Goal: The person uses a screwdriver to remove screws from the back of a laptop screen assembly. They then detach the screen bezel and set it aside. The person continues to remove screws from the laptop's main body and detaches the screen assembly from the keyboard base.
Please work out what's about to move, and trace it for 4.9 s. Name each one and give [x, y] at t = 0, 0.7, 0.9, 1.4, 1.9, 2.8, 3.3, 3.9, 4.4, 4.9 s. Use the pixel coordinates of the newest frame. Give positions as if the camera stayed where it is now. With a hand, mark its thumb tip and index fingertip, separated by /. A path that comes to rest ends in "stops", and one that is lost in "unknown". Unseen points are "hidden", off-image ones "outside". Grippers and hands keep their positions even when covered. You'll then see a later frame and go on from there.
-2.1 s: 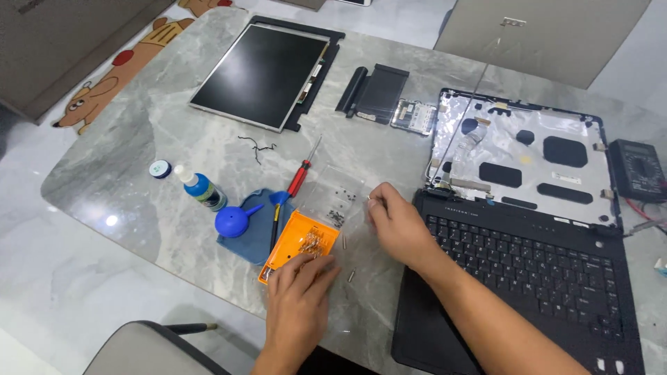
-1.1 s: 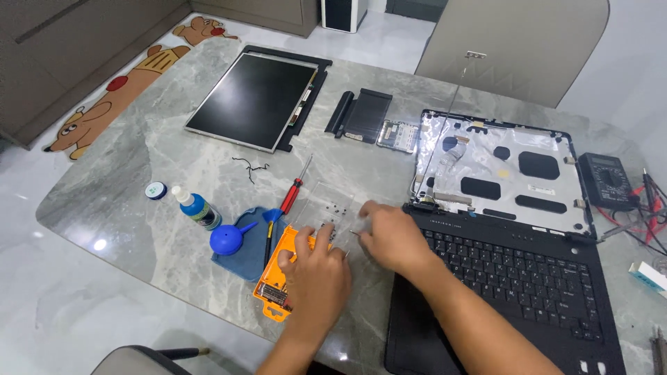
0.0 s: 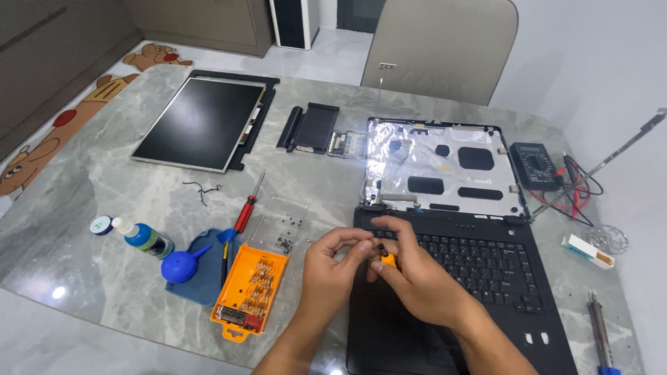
orange and black screwdriver: [387, 258] [403, 274] [409, 275] [398, 270] [408, 274] hidden hidden [549, 338] hidden hidden
black plastic cover panel: [316, 127] [316, 127] [316, 127] [316, 127] [316, 127] [323, 118] [311, 123] [281, 126] [280, 126] [273, 132]
circuit board in metal frame: [347, 145] [347, 145] [347, 145] [347, 145] [347, 145] [350, 142] [339, 144] [308, 147] stops
long black plastic piece: [290, 127] [290, 127] [290, 127] [290, 127] [290, 127] [296, 112] [285, 120] [261, 122] [261, 120] [250, 135]
left hand: [368, 242]/[371, 236] [381, 261]/[385, 258] [389, 266]/[394, 262] [384, 264]/[388, 263] [384, 266]/[388, 265] [340, 140]/[323, 113] [332, 134]/[316, 112] [304, 137]/[286, 117] [303, 134]/[283, 112] [315, 169]/[293, 134]
right hand: [374, 262]/[370, 224] [387, 273]/[380, 255] [391, 273]/[390, 264] [394, 276]/[395, 269] [385, 275]/[392, 267] unknown

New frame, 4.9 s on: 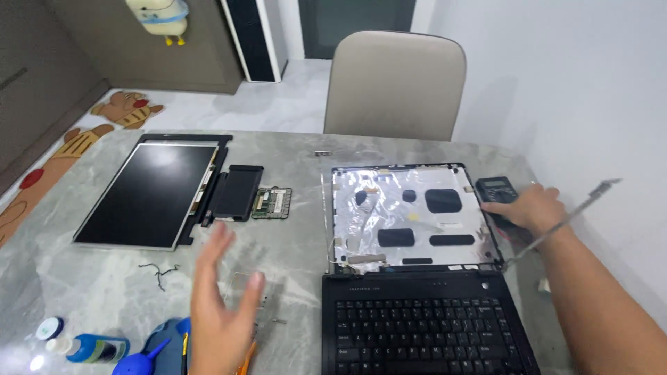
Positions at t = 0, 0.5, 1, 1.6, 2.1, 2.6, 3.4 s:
black multimeter with leads: [499, 196] [520, 162] [354, 172] outside [111, 295] [118, 304] [118, 304]
left hand: [258, 274]/[234, 233] [318, 374]/[303, 333] outside/[289, 360] outside outside outside outside
right hand: [479, 206]/[529, 196] [503, 175]/[537, 171] unknown

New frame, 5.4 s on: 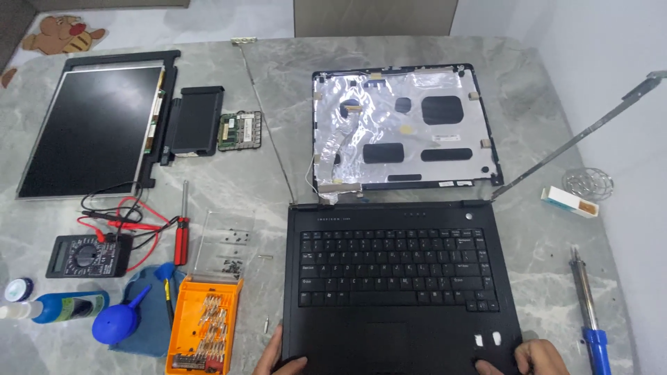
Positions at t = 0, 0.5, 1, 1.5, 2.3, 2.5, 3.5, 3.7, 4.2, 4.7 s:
black laptop keyboard base: [398, 286] [397, 288] [396, 291] [418, 311] [410, 298] [411, 295] [410, 296] [404, 299] [405, 300] [410, 304]
right hand: [478, 361]/outside [477, 360]/outside [516, 300]/[519, 303] [515, 234]/[527, 205] [480, 197]/[479, 196] [483, 193]/[479, 194] [486, 215]/[504, 198] [483, 215]/[502, 196] [470, 225]/[486, 208] [461, 227]/[476, 188]

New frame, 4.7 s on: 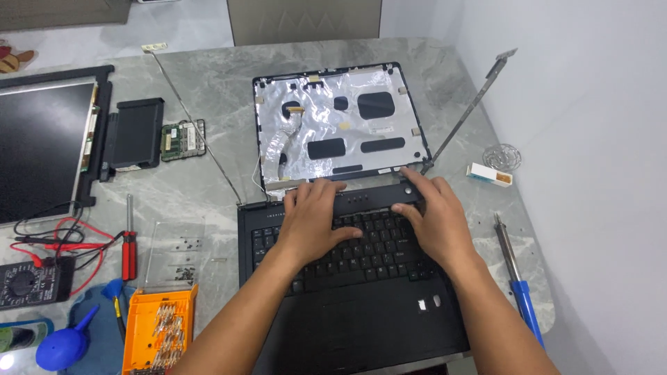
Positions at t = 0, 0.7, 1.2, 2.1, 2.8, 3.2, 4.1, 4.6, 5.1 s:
orange and black screwdriver: hidden hidden hidden [447, 244] [321, 157] [228, 163] [237, 158] [248, 169] [246, 169]
black laptop keyboard base: [352, 276] [343, 277] [334, 278] [346, 273] [334, 272] [301, 258] [297, 236] stops
left hand: [358, 235]/[343, 185] [314, 231]/[313, 192] [258, 234]/[243, 210] [257, 209]/[255, 206] [251, 213]/[236, 196] [246, 207]/[244, 200] [255, 205]/[246, 201] stops
right hand: [395, 204]/[404, 168] [391, 208]/[405, 172] [391, 211]/[405, 173] [450, 245]/[453, 229] [316, 168]/[324, 139] [224, 156]/[214, 144] [234, 153]/[231, 156] [237, 181]/[251, 174] [234, 178]/[249, 174]

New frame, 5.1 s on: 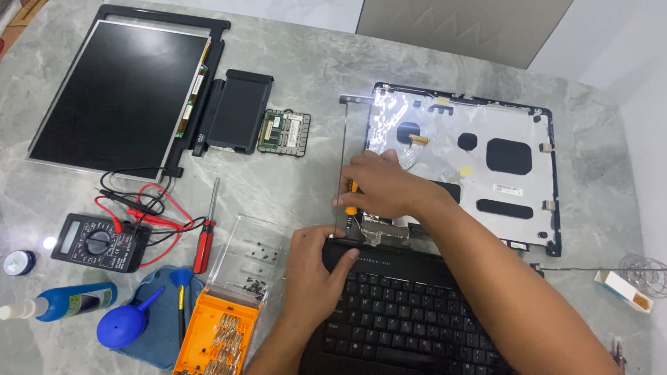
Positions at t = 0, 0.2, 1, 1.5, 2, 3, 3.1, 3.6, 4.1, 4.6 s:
orange and black screwdriver: [352, 200] [353, 199] [533, 370] outside outside hidden hidden hidden hidden hidden
black laptop keyboard base: [401, 318] [399, 317] [418, 339] [435, 363] [426, 348] outside outside outside outside [556, 338]
foil-lined laptop lid cover: [464, 165] [464, 165] [464, 165] [464, 165] [464, 165] [464, 165] [464, 165] [449, 169] [415, 164] [322, 238]
left hand: [352, 251]/[343, 236] [352, 252]/[343, 236] [349, 253]/[345, 236] [352, 265]/[336, 232] [345, 268]/[329, 234] [333, 235]/[346, 227] [344, 179]/[356, 168] [353, 152]/[350, 140] [314, 162]/[316, 155] [198, 279]/[207, 252]
right hand: [334, 204]/[348, 200] [335, 203]/[348, 201] [530, 343]/[526, 310] unknown

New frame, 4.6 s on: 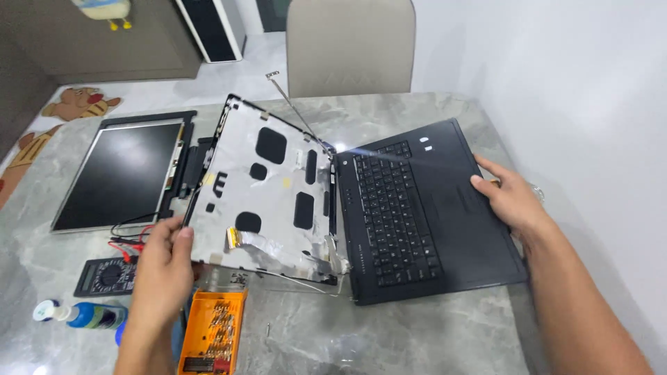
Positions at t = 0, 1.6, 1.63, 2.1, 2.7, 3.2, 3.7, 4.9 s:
orange and black screwdriver: hidden hidden hidden [487, 170] [416, 250] [413, 241] [399, 253] [377, 253]
black laptop keyboard base: [422, 214] [365, 157] [365, 157] [365, 157] [365, 157] [370, 156] [365, 149] [362, 152]
foil-lined laptop lid cover: [266, 196] hidden hidden [303, 276] [307, 265] stops
right hand: [474, 176]/[474, 156] [401, 81]/[401, 75] [407, 73]/[406, 64] [507, 161]/[510, 159] [420, 256]/[416, 239] [411, 248]/[416, 245] [391, 240]/[399, 237] [384, 231]/[387, 232]

